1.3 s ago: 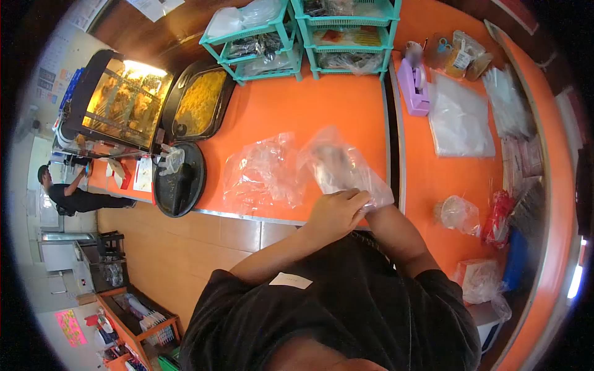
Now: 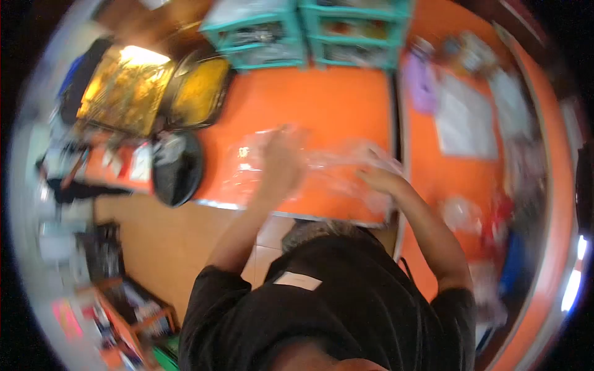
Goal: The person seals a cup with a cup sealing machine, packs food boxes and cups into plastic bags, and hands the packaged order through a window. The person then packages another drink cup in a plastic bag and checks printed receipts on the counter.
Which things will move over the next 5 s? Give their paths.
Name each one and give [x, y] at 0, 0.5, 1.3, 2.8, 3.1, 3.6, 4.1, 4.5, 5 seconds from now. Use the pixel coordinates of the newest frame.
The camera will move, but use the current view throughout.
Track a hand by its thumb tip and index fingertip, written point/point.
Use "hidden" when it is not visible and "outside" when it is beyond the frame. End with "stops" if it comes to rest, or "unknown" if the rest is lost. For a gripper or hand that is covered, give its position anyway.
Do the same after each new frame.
clear plastic bag: [357, 172] [349, 131] [329, 139] [341, 156] stops
left hand: [309, 154]/[304, 129] [330, 162]/[327, 148] [327, 193]/[332, 180] [313, 201]/[312, 187] [320, 226]/[320, 216] [401, 322]/[410, 318] [404, 315]/[412, 313] stops
right hand: [355, 173]/[357, 164] [352, 146]/[349, 136] [340, 133]/[345, 126] [401, 349]/[403, 347] [400, 353]/[400, 353] stops

